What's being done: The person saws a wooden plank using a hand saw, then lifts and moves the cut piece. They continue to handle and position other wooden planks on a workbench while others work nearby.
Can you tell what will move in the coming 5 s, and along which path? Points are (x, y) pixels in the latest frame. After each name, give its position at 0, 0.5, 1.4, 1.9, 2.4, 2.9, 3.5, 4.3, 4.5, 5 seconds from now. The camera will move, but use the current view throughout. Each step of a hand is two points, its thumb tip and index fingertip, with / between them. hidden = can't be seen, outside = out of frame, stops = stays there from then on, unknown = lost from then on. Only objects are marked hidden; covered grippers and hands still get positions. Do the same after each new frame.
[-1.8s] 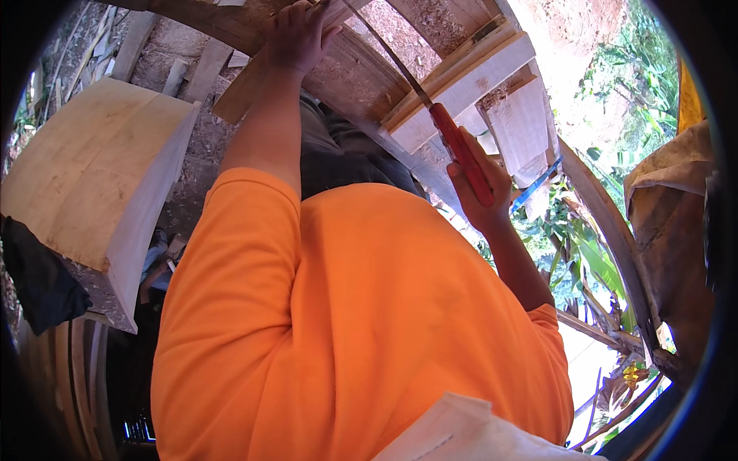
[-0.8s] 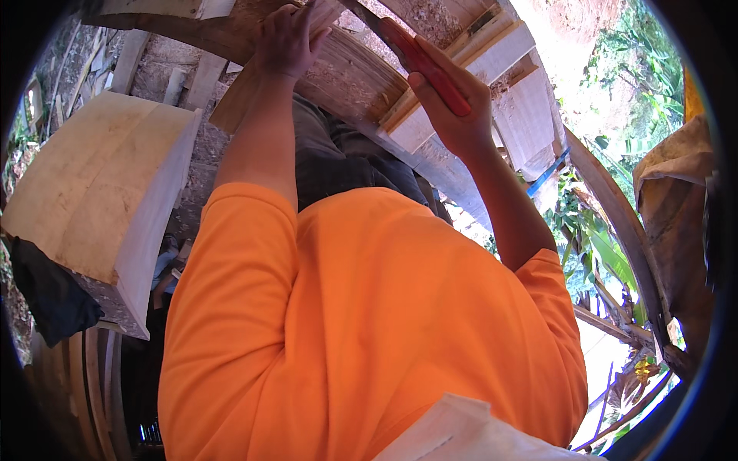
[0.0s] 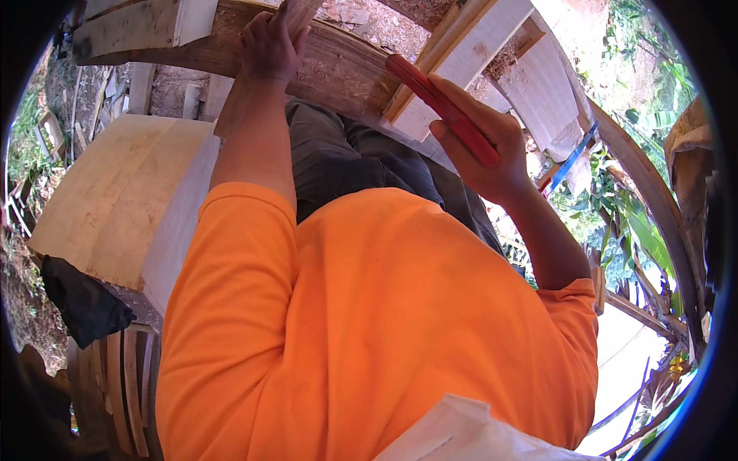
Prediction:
red-handled hand saw: (399, 66) (420, 79) outside (324, 5) (390, 52) (427, 84) (415, 72) (297, 9) (302, 8) (316, 16)
left hand: (306, 26)/outside (309, 27)/outside (313, 28)/(293, 2) (313, 28)/(292, 2) (311, 29)/(292, 1) (310, 28)/(290, 2) (312, 29)/(291, 4) (314, 32)/(292, 3) (308, 25)/(283, 4) (266, 8)/(253, 13)
right hand: (433, 126)/(431, 75) (454, 146)/(452, 92) (325, 31)/outside (364, 55)/(358, 16) (424, 106)/(414, 55) (451, 135)/(447, 82) (438, 124)/(435, 75) (323, 56)/(324, 13) (328, 51)/(325, 11) (347, 61)/(343, 20)

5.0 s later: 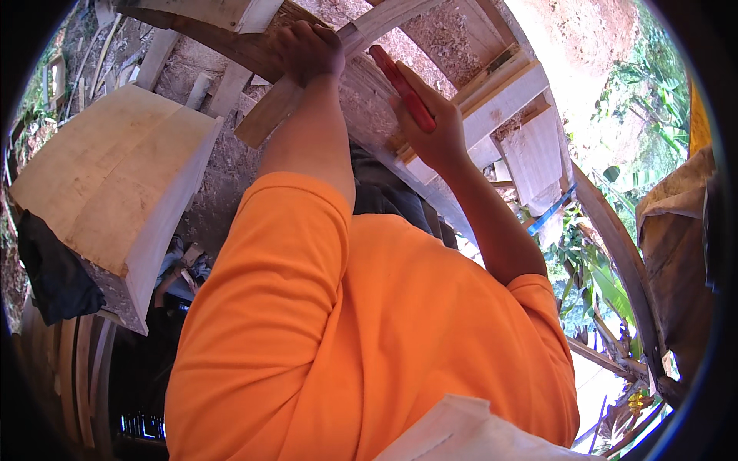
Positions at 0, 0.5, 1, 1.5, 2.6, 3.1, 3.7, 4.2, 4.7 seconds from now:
red-handled hand saw: (379, 55) (427, 97) (378, 30) (372, 39) (370, 24) (366, 30) (366, 34) (376, 38) (348, 21)
left hand: (318, 26)/(302, 26) (318, 30)/(303, 31) (322, 34)/(305, 32) (316, 33)/(300, 30) (323, 35)/(306, 32) (320, 31)/(302, 30) (328, 43)/(280, 27) (332, 46)/(288, 25) (325, 45)/(282, 28)
right hand: (395, 105)/(401, 67) (442, 158)/(452, 112) (406, 79)/(402, 42) (388, 87)/(393, 49) (396, 70)/(397, 34) (381, 75)/(386, 41) (383, 73)/(384, 42) (386, 80)/(393, 48) (354, 51)/(360, 23)

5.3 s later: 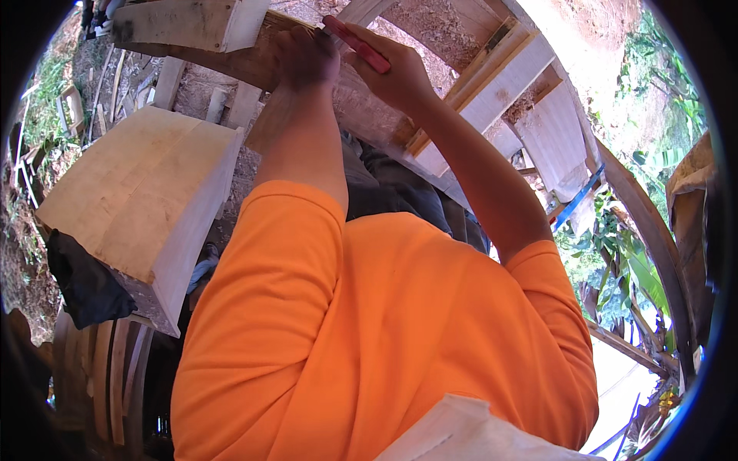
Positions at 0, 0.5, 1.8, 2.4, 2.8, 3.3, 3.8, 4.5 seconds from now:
red-handled hand saw: (333, 24) (322, 13) (386, 59) (335, 28) (331, 19) (339, 27) (341, 33) (353, 45)
narrow wooden plank: (326, 44) (327, 38) (334, 44) (327, 47) (325, 44) (334, 34) (340, 38) (342, 43)
left hand: (324, 33)/(305, 38) (323, 36)/(304, 38) (325, 34)/(309, 38) (320, 32)/(306, 37) (321, 31)/(307, 35) (338, 38)/(316, 33) (338, 47)/(318, 38) (340, 54)/(334, 43)
right hand: (352, 61)/(349, 29) (347, 44)/(341, 11) (407, 108)/(402, 60) (352, 65)/(354, 31) (346, 43)/(342, 14) (355, 58)/(361, 30) (361, 68)/(371, 39) (376, 88)/(387, 59)

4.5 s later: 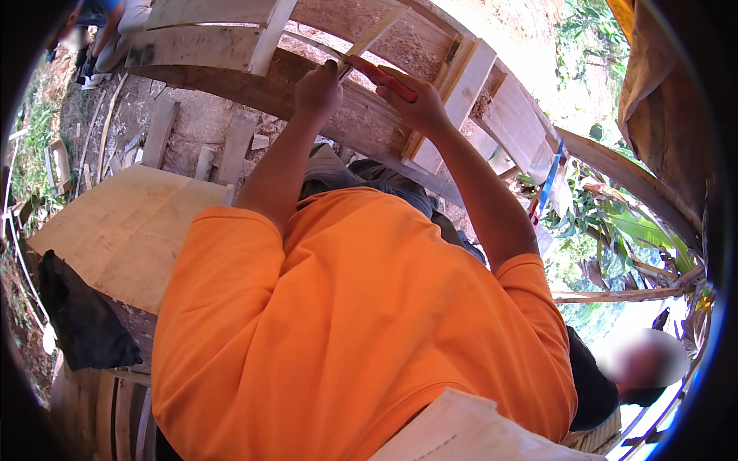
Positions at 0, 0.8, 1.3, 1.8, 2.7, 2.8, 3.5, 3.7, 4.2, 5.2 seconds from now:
red-handled hand saw: (357, 63) (360, 63) (368, 75) (369, 74) (365, 63) (365, 62) (365, 60) (364, 61) (363, 62) (379, 75)
narrow wooden plank: (338, 73) (335, 83) (333, 87) (336, 89) (331, 98) (331, 97) (332, 98) (331, 99) (335, 92) (336, 90)
left hand: (337, 82)/(331, 73) (347, 81)/(329, 72) (348, 88)/(330, 77) (356, 90)/(332, 79) (359, 88)/(335, 76) (358, 88)/(334, 75) (282, 177)/(264, 152) (282, 178)/(264, 154) (358, 101)/(350, 75) (354, 91)/(348, 73)
right hand: (380, 93)/(383, 72) (380, 90)/(381, 69) (389, 103)/(390, 82) (390, 104)/(391, 81) (390, 88)/(387, 67) (390, 87)/(386, 66) (385, 82)/(386, 63) (384, 84)/(384, 63) (382, 87)/(383, 64) (398, 105)/(399, 82)

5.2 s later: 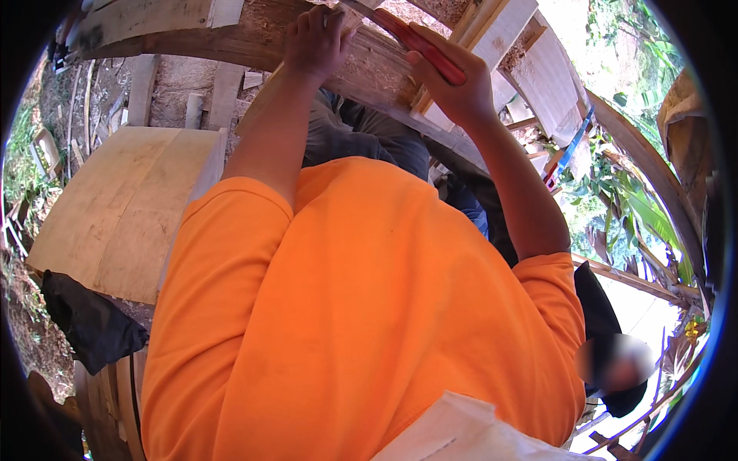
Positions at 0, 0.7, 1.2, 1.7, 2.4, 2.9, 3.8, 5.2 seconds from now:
red-handled hand saw: (384, 18) (404, 38) (390, 34) (407, 45) (395, 28) (368, 7) (364, 1) (361, 5)
right hand: (408, 59)/(412, 27) (432, 90)/(435, 54) (415, 85)/(419, 47) (432, 102)/(437, 62) (419, 73)/(421, 39) (395, 48)/(397, 17) (384, 33)/(392, 6) (383, 42)/(387, 11)

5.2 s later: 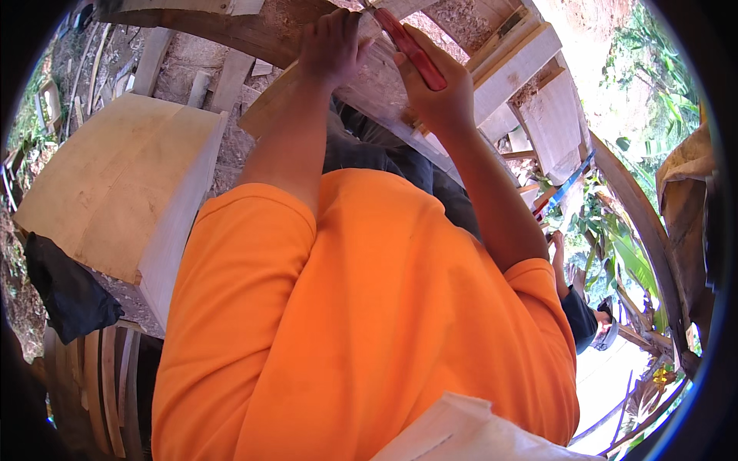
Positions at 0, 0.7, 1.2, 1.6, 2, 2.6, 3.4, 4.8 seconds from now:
red-handled hand saw: (385, 20) (406, 22) (389, 31) (400, 22) (411, 23) (404, 20) (465, 91) (453, 89)
narrow wooden plank: (344, 38) (346, 42) (347, 36) (354, 28) (361, 27) (352, 36) stops
right hand: (399, 62)/(410, 30) (419, 60)/(426, 29) (405, 79)/(414, 46) (416, 68)/(427, 34) (424, 65)/(433, 32) (408, 37)/(411, 12) (487, 160)/(497, 112) (462, 148)/(476, 105)

